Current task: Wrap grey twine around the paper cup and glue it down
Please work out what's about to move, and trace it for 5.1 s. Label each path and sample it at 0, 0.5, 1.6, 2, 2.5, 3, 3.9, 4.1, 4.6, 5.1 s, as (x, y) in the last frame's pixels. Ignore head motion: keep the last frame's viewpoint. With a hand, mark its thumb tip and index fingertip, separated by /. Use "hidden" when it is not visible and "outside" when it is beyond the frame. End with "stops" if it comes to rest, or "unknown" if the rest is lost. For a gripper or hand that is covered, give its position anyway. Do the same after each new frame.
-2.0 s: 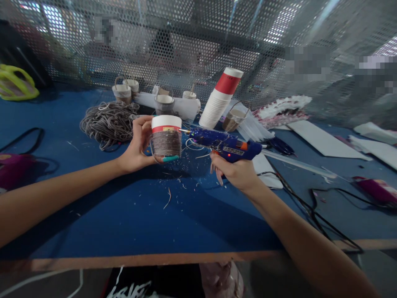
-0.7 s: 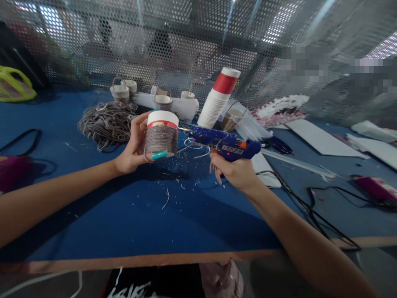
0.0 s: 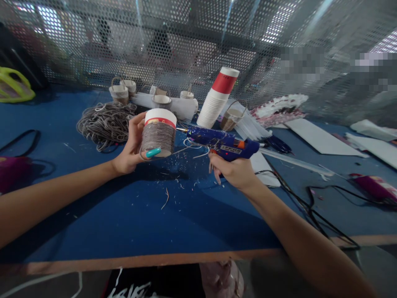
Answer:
twine-wrapped paper cup: (159, 132) (158, 132) (163, 136) (164, 138) (164, 138) (165, 139) (162, 136) (160, 134) (156, 130) (157, 133)
blue hot glue gun: (224, 143) (223, 143) (223, 144) (223, 143) (223, 143) (222, 143) (223, 144) (224, 143) (203, 149) (223, 161)
left hand: (152, 161)/(148, 114) (148, 162)/(148, 114) (156, 165)/(154, 116) (158, 165)/(157, 117) (159, 166)/(158, 118) (159, 165)/(158, 117) (156, 164)/(154, 116) (155, 162)/(151, 114) (157, 160)/(142, 109) (166, 153)/(147, 115)
right hand: (207, 156)/(216, 168) (206, 156)/(215, 169) (207, 156)/(219, 170) (206, 157)/(219, 171) (207, 157)/(217, 171) (207, 157)/(218, 170) (207, 158)/(217, 170) (207, 156)/(217, 169) (199, 157)/(205, 156) (207, 172)/(226, 156)

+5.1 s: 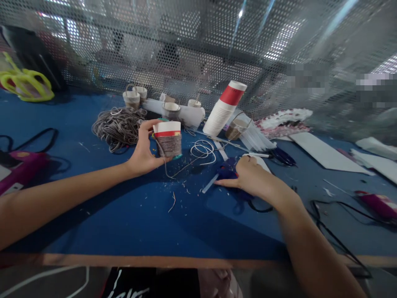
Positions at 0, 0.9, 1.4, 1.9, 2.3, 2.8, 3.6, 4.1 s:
twine-wrapped paper cup: (168, 139) (171, 147) (177, 158) (176, 166) (177, 167) (177, 165) (175, 161) (175, 160)
blue hot glue gun: (228, 170) (220, 170) stops
loose strand of grey twine: (179, 171) (185, 154) (192, 156) (193, 158) (195, 157) (196, 156) (194, 153) (194, 153)
left hand: (175, 159)/(160, 123) (179, 160)/(168, 120) (175, 181)/(173, 122) (168, 189)/(177, 124) (168, 189)/(180, 127) (167, 189)/(178, 124) (166, 185)/(175, 123) (167, 182)/(174, 121)
right hand: (212, 180)/(231, 165) (191, 166)/(203, 153) (190, 160)/(201, 164) (195, 165)/(201, 175) (201, 161)/(206, 174) (204, 159)/(197, 169) (203, 159)/(212, 174) (203, 164)/(198, 170)

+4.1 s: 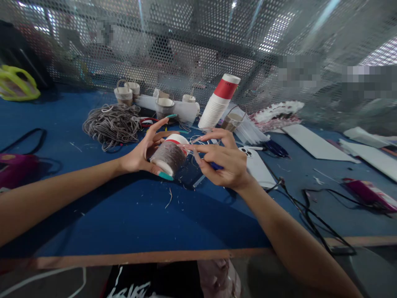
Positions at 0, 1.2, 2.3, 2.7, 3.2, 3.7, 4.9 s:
twine-wrapped paper cup: (170, 156) (167, 148) (164, 141) (163, 140) (162, 138) (161, 135) (162, 131)
loose strand of grey twine: (189, 148) (188, 147) (185, 145) (184, 145) (181, 147) stops
left hand: (162, 178)/(168, 116) (160, 162)/(166, 117) (151, 153)/(162, 117) (151, 150)/(161, 115) (149, 149)/(162, 115) (150, 146)/(163, 115) (149, 136)/(165, 132)
right hand: (198, 158)/(193, 164) (196, 154)/(200, 163) (193, 155)/(196, 164) (190, 156)/(194, 166) (188, 158)/(191, 167) (187, 160)/(189, 170) (183, 162)/(185, 169)

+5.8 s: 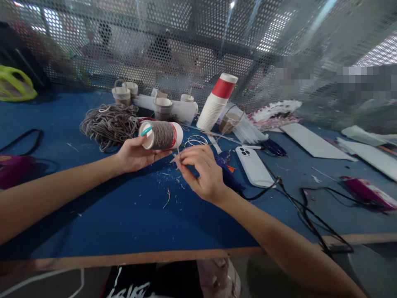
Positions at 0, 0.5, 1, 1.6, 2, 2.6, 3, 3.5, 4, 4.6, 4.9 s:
twine-wrapped paper cup: (161, 136) (162, 137) (162, 136) (166, 136) (167, 137) (167, 139) (168, 146) (168, 152) (168, 152) (169, 153) (172, 152)
loose strand of grey twine: (177, 151) (177, 153) (175, 155) (174, 156) (172, 157) (186, 165) stops
left hand: (149, 136)/(165, 136) (152, 142)/(162, 134) (152, 136)/(170, 136) (152, 135)/(169, 145) (152, 136)/(170, 146) (161, 157)/(164, 122) (169, 167)/(161, 130) (169, 171)/(166, 132) (168, 171)/(167, 133) (169, 175)/(169, 134) (170, 177)/(161, 119)
right hand: (179, 163)/(182, 170) (177, 166)/(179, 172) (174, 164)/(175, 171) (174, 162)/(173, 169) (173, 163)/(169, 169) (177, 166)/(197, 135) (171, 172)/(188, 136) (171, 171)/(182, 151) (171, 171)/(182, 155) (172, 171)/(186, 132) (175, 168)/(183, 135)

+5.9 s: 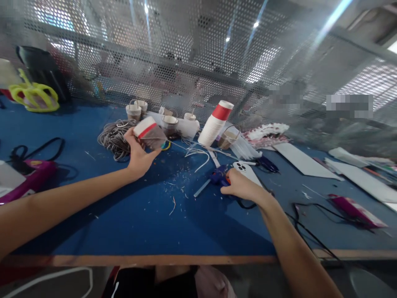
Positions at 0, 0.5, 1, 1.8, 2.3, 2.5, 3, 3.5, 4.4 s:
twine-wrapped paper cup: (150, 134) (160, 140) (173, 152) (175, 159) stops
blue hot glue gun: (221, 177) (241, 142) (217, 155) (208, 165) (209, 166) (209, 166) (209, 165) (210, 166) (213, 165)
left hand: (162, 147)/(141, 128) (165, 154)/(153, 128) (171, 165)/(172, 139) (172, 167)/(177, 143) stops
right hand: (223, 189)/(228, 183) (231, 139)/(237, 140) (215, 156)/(205, 165) (196, 169)/(202, 179) unknown

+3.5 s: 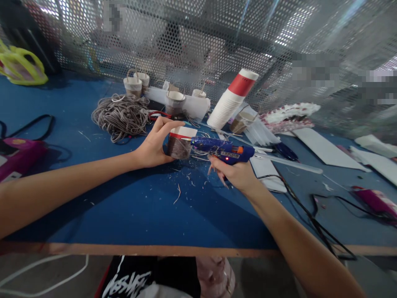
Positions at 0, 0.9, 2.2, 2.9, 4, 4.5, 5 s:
twine-wrapped paper cup: (181, 142) (182, 140) (182, 139) stops
blue hot glue gun: (223, 151) (227, 150) (232, 148) (235, 147) (239, 146) (240, 146) (237, 148)
left hand: (177, 152)/(184, 124) (176, 152)/(182, 123) (179, 159)/(182, 122) (177, 159)/(176, 122) stops
right hand: (207, 156)/(216, 170) (209, 155)/(219, 170) (213, 155)/(221, 170) (215, 154)/(223, 169) (219, 152)/(227, 167) (219, 153)/(226, 167) (217, 153)/(223, 167)

